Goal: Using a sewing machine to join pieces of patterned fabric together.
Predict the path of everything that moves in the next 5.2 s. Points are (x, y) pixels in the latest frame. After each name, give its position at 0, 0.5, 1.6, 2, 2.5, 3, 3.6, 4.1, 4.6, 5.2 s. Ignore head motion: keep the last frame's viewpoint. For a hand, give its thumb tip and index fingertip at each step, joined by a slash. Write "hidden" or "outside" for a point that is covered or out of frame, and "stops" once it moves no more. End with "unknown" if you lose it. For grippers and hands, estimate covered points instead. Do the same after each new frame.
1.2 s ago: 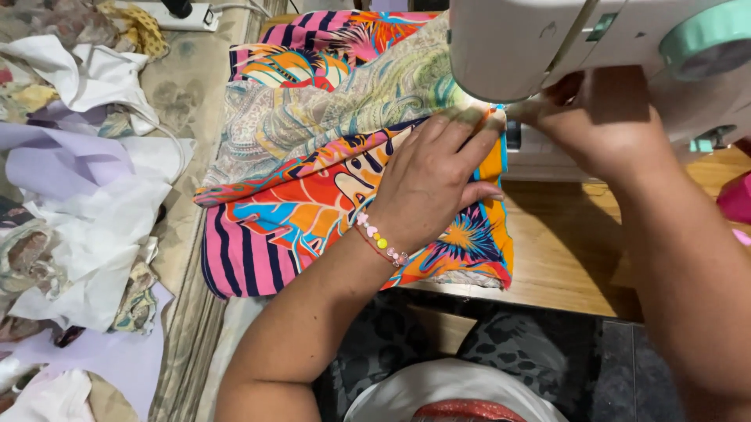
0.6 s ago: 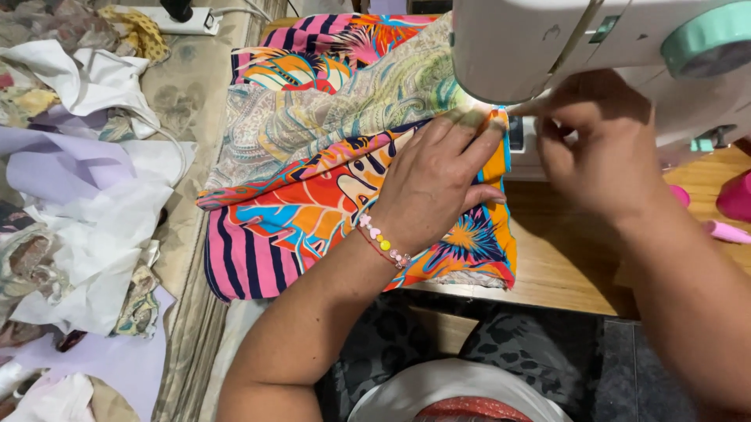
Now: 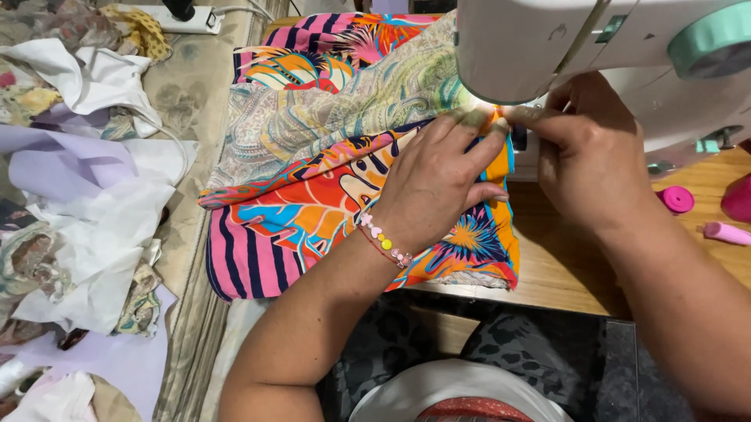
left hand: (501, 198)/(504, 125) (500, 197)/(502, 130) (453, 156)/(483, 139) (469, 156)/(482, 143) (465, 153)/(482, 140) (464, 148)/(484, 133) (458, 146)/(481, 131) (462, 140)/(486, 118) (449, 138)/(491, 114) (455, 140)/(486, 118)
right hand: (551, 147)/(510, 109) (574, 84)/(576, 92) (518, 167)/(496, 150) (514, 161)/(495, 151) (513, 156)/(495, 148) (515, 148)/(494, 143) (510, 148)/(495, 137) (510, 147)/(494, 133) (513, 159)/(492, 146) (510, 156)/(491, 145)

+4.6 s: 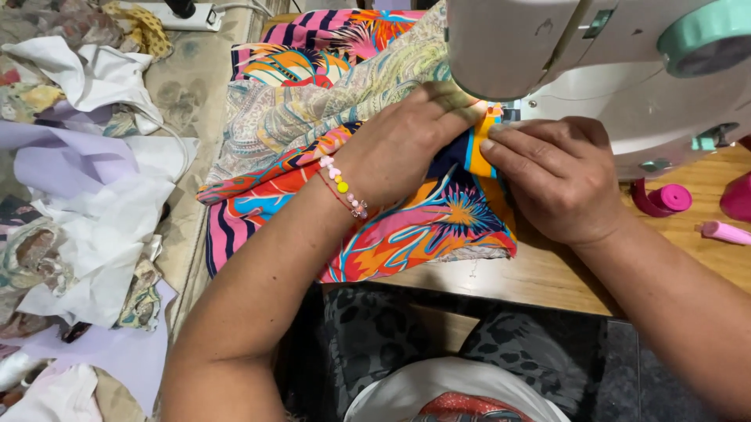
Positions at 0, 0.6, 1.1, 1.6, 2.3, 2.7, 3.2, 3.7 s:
left hand: (444, 137)/(487, 113) (451, 138)/(482, 116) (457, 140)/(462, 135) (456, 134)/(471, 126) (447, 139)/(485, 108) (451, 146)/(483, 115) (457, 136)/(487, 111) (463, 129)/(486, 110)
right hand: (507, 158)/(487, 145) (505, 155)/(486, 143) (502, 154)/(488, 140) (500, 149)/(490, 137) (507, 165)/(490, 151) (499, 174)/(487, 157) (496, 172)/(487, 158) (497, 162)/(490, 154)

